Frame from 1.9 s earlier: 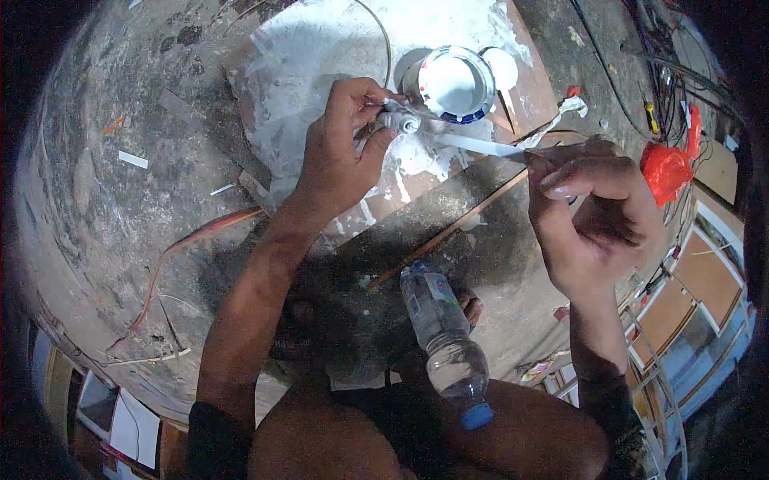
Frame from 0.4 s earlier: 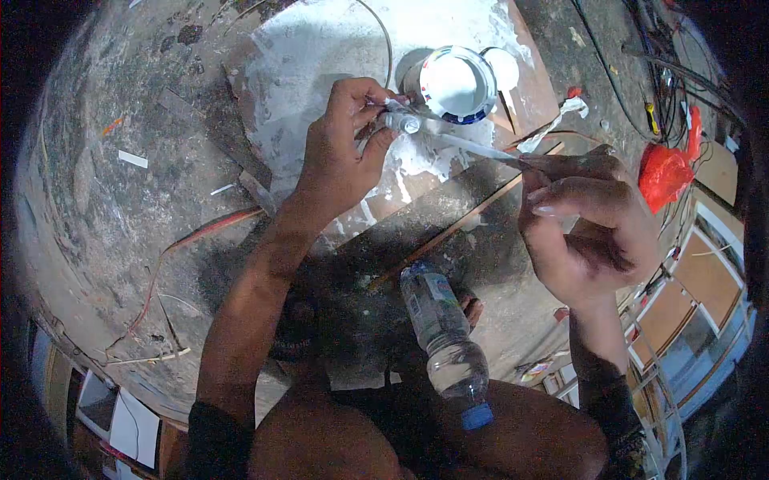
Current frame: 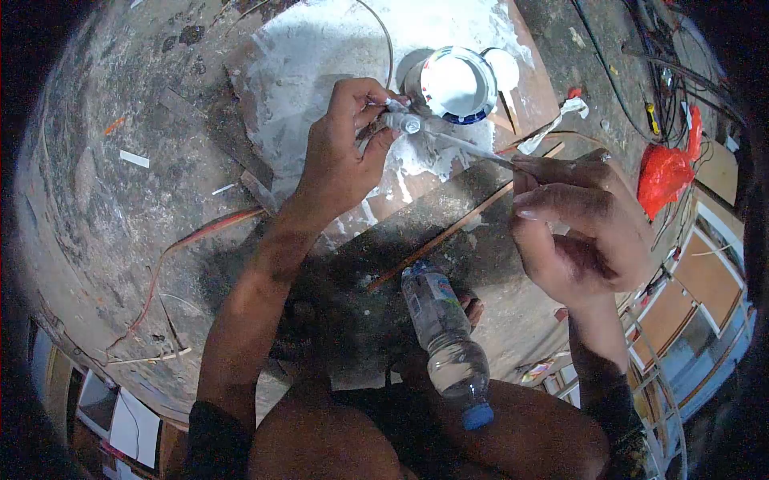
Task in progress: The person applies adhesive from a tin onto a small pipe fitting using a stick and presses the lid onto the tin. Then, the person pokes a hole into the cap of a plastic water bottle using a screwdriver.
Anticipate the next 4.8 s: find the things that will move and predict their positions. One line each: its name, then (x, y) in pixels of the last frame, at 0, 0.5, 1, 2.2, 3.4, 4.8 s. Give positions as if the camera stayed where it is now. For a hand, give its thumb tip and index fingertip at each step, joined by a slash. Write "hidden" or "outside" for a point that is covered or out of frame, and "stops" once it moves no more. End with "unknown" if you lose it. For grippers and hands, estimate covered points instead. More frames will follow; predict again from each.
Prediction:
flat white applicator stick: (471, 148) (462, 145) (455, 140) (491, 91) (486, 143) (486, 143)
right hand: (525, 187)/(536, 198) (510, 195)/(521, 195) (493, 196)/(501, 186) (552, 112)/(560, 105) (551, 174)/(573, 180) (546, 178)/(569, 187)

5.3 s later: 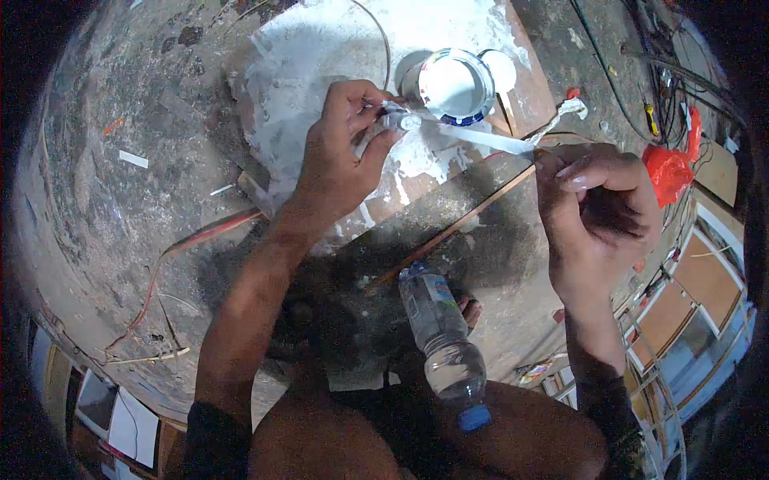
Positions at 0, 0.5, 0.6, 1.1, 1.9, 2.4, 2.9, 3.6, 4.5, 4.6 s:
small paste-covered plastic fitting: (401, 121) (432, 119) (440, 123) (444, 117) (424, 103) (433, 114) (397, 89) (307, 146) (313, 146) (314, 145)
flat white applicator stick: (485, 139) (525, 132) (529, 129) (516, 120) (509, 89) (481, 114) (492, 119) (434, 162) (450, 154) hidden
left hand: (394, 130)/(377, 95) (428, 137)/(395, 81) (432, 139)/(403, 80) (437, 126)/(420, 68) (413, 115)/(386, 59) (436, 123)/(381, 72) (405, 104)/(336, 64) (324, 145)/(276, 126) (332, 146)/(289, 122) (332, 145)/(290, 122)
right hand: (550, 177)/(570, 184) (582, 171)/(601, 177) (579, 167)/(601, 172) (568, 149)/(582, 151) (567, 120)/(574, 119) (523, 154)/(533, 154) (529, 155)/(540, 155) (464, 177)/(474, 179) (483, 179)/(493, 159) (483, 185)/(504, 167)

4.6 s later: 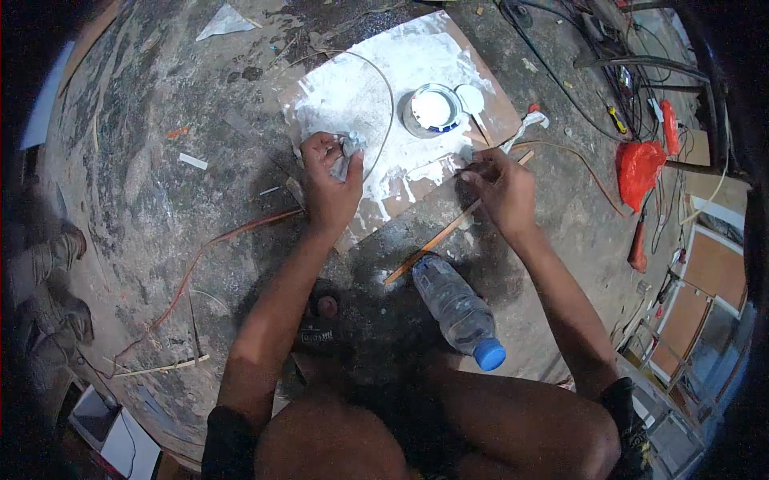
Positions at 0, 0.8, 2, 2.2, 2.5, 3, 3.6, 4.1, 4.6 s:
round tin lid, red patterned top and white underside: (470, 100) (470, 100) (470, 102) (470, 103) (466, 108) (468, 110) (469, 108) (465, 94) (436, 109)
short white-coated strip: (481, 127) (481, 127) (482, 123) (475, 126) (475, 120) (493, 115) stops
right hand: (467, 176)/(480, 162) (499, 206)/(510, 184) (489, 134)/(518, 94) (484, 138)/(512, 107) (490, 136)/(516, 105) (500, 127)/(515, 98) (466, 123)/(465, 62) (467, 113)/(476, 57) (452, 132)/(448, 89)

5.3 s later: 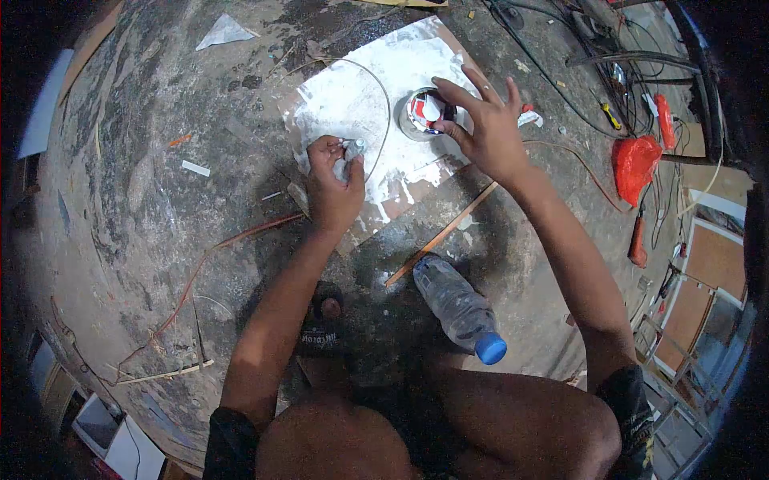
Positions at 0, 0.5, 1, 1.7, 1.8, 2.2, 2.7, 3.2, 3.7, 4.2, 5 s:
small translucent cap: hidden hidden hidden hidden hidden hidden hidden (565, 134) (565, 134) (544, 121) (433, 124)
right hand: (440, 124)/(437, 82) (438, 110)/(438, 72) (437, 82)/(451, 63) (482, 220)/(490, 187) (478, 224)/(485, 194) (487, 218)/(482, 193) (489, 198)/(485, 170) (555, 154)/(571, 140) (555, 134)/(561, 135) (538, 123)/(545, 124) (454, 132)/(439, 110)

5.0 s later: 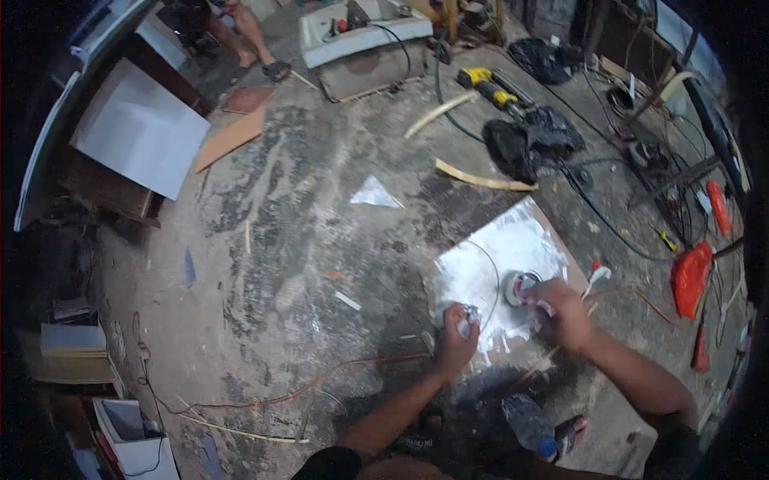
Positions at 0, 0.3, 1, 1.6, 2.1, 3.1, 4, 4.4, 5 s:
small paste-covered plastic fitting: (469, 320) (471, 320) (470, 321) (464, 325) (463, 327) (461, 323) (452, 316) (456, 311) (460, 304)
yellow and black screwdriver: (666, 240) (666, 240) (666, 240) (666, 240) (666, 240) (666, 240) (666, 240) (662, 234) (644, 391)
small translucent cap: (526, 298) (476, 310) (477, 312) (474, 315) hidden hidden hidden hidden hidden
left hand: (476, 320)/(461, 306) (476, 322)/(461, 306) (476, 322)/(461, 304) (476, 323)/(461, 305) (476, 327)/(460, 305) (474, 322)/(455, 302) (465, 325)/(452, 302) (465, 397)/(468, 371) (507, 447)/(503, 393)
right hand: (538, 309)/(530, 296) (492, 320)/(477, 312) (490, 318)/(473, 299) (481, 317)/(473, 294) (477, 328)/(474, 315) (490, 315)/(494, 302) (678, 309)/(682, 309) (663, 246)/(666, 233) (650, 400)/(643, 378)

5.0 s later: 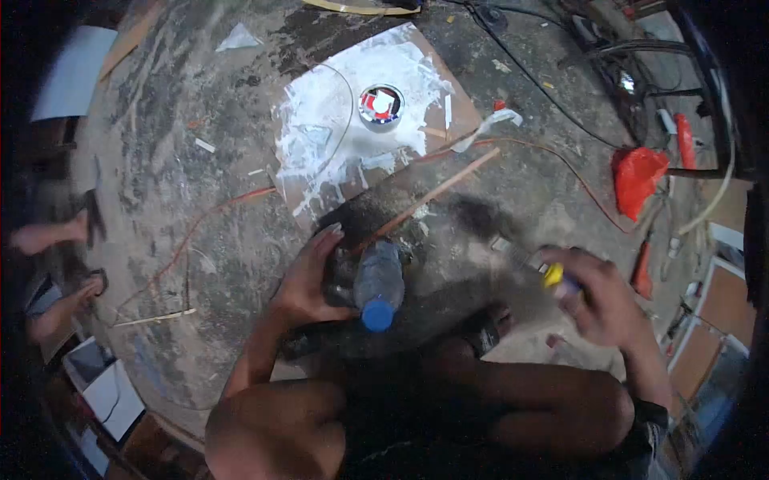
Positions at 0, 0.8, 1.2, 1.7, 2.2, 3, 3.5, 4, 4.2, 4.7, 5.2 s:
yellow and black screwdriver: (547, 271) (357, 343) (362, 339) (359, 341) (357, 351) (367, 359) (382, 350) (418, 377) (421, 375) (393, 357) (371, 358)
clear plastic water bottle with blue cap: (380, 281) (385, 286) (387, 287) (387, 286) (392, 286) (392, 286) (397, 284) (410, 304) (408, 299) (392, 289) (387, 289)
left hand: (355, 310)/(341, 233) (391, 297)/(384, 253) (390, 294)/(385, 254) (389, 294)/(385, 258) (392, 292)/(386, 261) (388, 293)/(387, 259) (394, 297)/(391, 253) (407, 312)/(414, 286) (402, 307)/(410, 283) (392, 291)/(394, 262) (383, 287)/(387, 265)
right hand: (560, 292)/(545, 248) (401, 397)/(375, 346) (402, 402)/(382, 345) (398, 405)/(383, 347) (378, 404)/(364, 342) (378, 382)/(379, 348) (403, 402)/(384, 346) (424, 419)/(428, 384) (440, 410)/(416, 373) (415, 415)/(382, 348) (387, 420)/(372, 349)

